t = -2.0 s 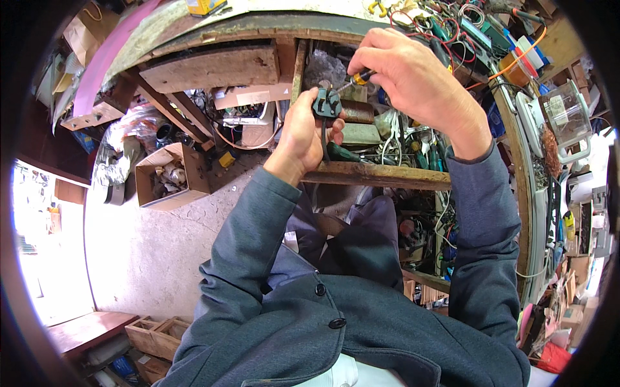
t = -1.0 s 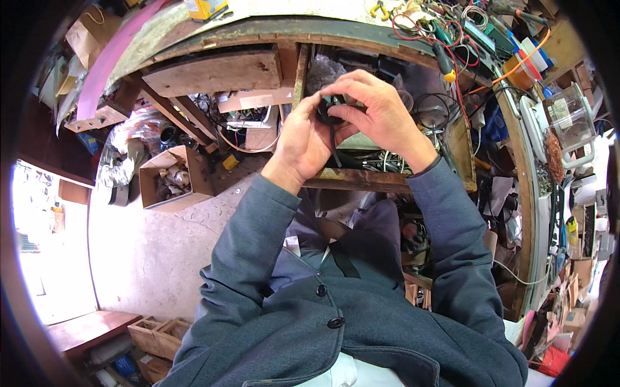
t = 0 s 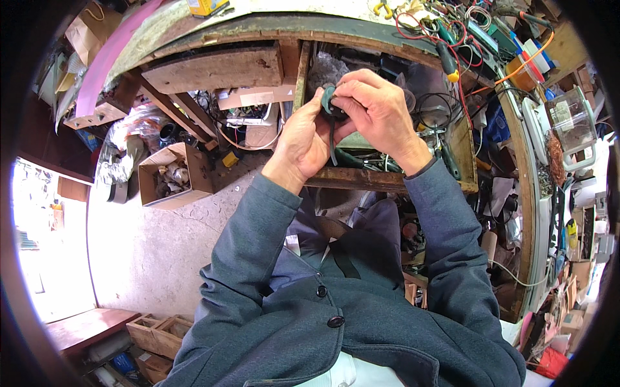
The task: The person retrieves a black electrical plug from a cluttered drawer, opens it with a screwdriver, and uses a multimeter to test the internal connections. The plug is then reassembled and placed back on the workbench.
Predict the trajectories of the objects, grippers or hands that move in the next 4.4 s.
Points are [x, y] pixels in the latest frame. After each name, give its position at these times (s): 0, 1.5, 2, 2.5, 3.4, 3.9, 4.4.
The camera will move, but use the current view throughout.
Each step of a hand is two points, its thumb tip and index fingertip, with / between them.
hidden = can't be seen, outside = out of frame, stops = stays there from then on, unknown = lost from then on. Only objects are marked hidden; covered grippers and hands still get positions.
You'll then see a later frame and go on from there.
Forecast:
black plug base with pins and short cord: [329, 101] [364, 70] [367, 65] [372, 29] [352, 24] [353, 20] [356, 18]
right hand: [337, 100]/[340, 94] [371, 68]/[374, 60] [372, 61]/[375, 55] [375, 22]/[374, 17] [353, 14]/[350, 9] [343, 24]/[358, 8] [350, 21]/[363, 18]

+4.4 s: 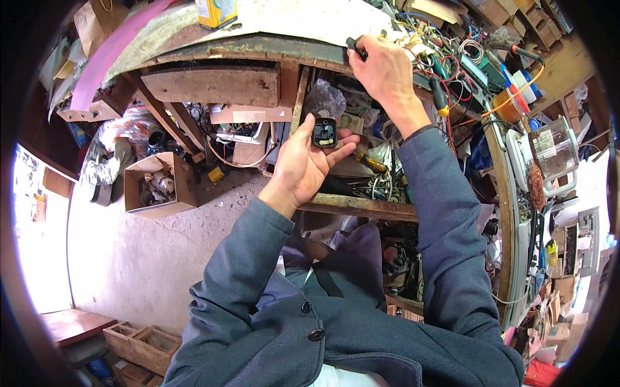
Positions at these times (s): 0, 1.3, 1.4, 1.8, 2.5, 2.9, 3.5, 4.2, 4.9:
black plug base with pins and short cord: [356, 48] [370, 40] stops
right hand: [350, 51]/[363, 49] [380, 41]/[377, 42] [380, 40]/[377, 42] [383, 39]/[379, 42] [386, 42]/[382, 43] [385, 42]/[381, 44] [385, 42]/[381, 44] [377, 43]/[374, 44] [383, 42]/[386, 37]

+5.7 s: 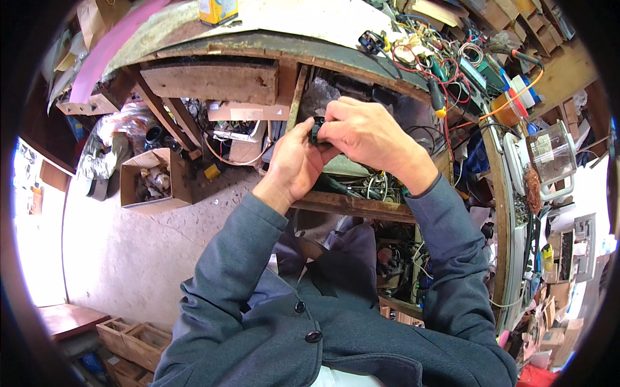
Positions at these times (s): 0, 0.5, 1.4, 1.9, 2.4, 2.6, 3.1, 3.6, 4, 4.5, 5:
black plug cover: [316, 133] hidden hidden [322, 131] [321, 52] [316, 35] [313, 37] [322, 34] stops
left hand: [312, 117]/[333, 118] [309, 122]/[322, 122] [307, 124]/[320, 122] [311, 120]/[328, 124] [312, 41]/[315, 50] [313, 26]/[308, 35] [308, 23]/[298, 21] [362, 108]/[364, 108] [363, 114]/[365, 114] [366, 113]/[366, 113] [368, 115]/[367, 115]
right hand: [333, 140]/[332, 137] [320, 147]/[323, 144] [320, 147]/[318, 140] [364, 114]/[371, 111] [357, 122]/[364, 118] [354, 126]/[361, 121] [356, 119]/[361, 116] [370, 106]/[371, 102] [370, 110]/[369, 106] [400, 56]/[403, 49] [377, 55]/[378, 61]

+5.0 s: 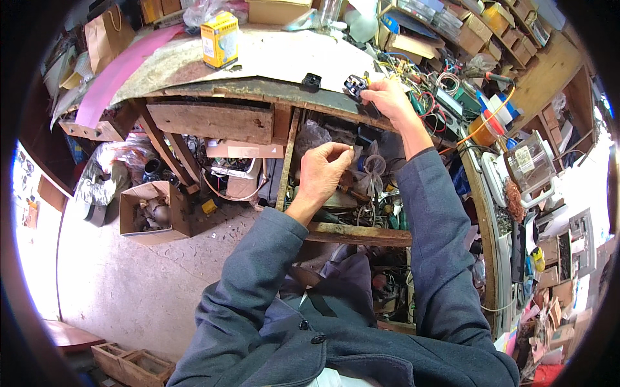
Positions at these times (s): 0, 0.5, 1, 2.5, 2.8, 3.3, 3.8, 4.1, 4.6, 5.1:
black plug base with pins and short cord: [356, 86] [354, 86] [353, 111] [341, 126] [340, 127] [340, 130] stops
small pale cord clamp: [352, 147] [347, 145] [340, 137] [336, 136] [339, 137] [339, 141] stops
left hand: [354, 152]/[353, 152] [347, 149]/[346, 148] [340, 142]/[335, 137] [334, 141]/[334, 135] [336, 143]/[335, 136] stops
right hand: [360, 95]/[361, 101] [361, 94]/[360, 99] [360, 123]/[358, 123] [345, 141]/[345, 137] [344, 142]/[344, 139] [346, 144]/[346, 141] stops

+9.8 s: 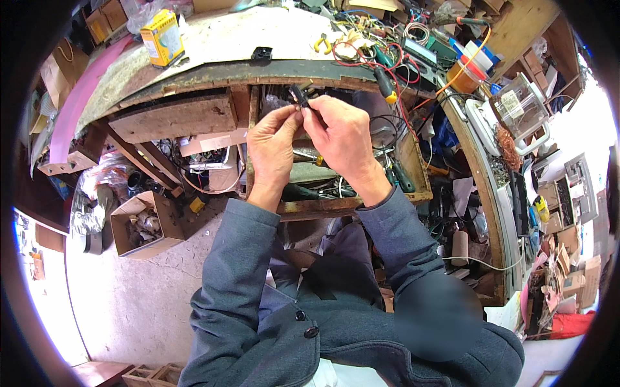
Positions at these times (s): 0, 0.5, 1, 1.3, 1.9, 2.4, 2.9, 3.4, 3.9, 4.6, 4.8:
yellow and black screwdriver: [320, 159] [320, 159] [320, 159] [320, 159] [326, 161] [351, 97] [328, 93] [324, 86] [325, 86] [322, 92] [324, 92]
black plug base with pins and short cord: [299, 97] [298, 99] [297, 100] [298, 103] [297, 104] [296, 104] [298, 105] [302, 107] [303, 109] [307, 115] [307, 115]
left hand: [297, 113]/[299, 106] [291, 110]/[300, 110] [288, 110]/[296, 114] [287, 111]/[299, 113] [287, 110]/[301, 113] [287, 111]/[299, 112] [290, 111]/[303, 114] [292, 111]/[302, 117] [293, 114]/[304, 119] [297, 116]/[305, 125] [298, 116]/[307, 127]
right hand: [308, 112]/[311, 108] [307, 118]/[308, 111] [303, 122]/[305, 109] [309, 121]/[308, 108] [330, 166]/[334, 157] [355, 89]/[359, 84] [327, 90]/[333, 86] [319, 95]/[328, 42] [310, 97]/[324, 47] [313, 104]/[325, 59] [316, 101]/[326, 56]

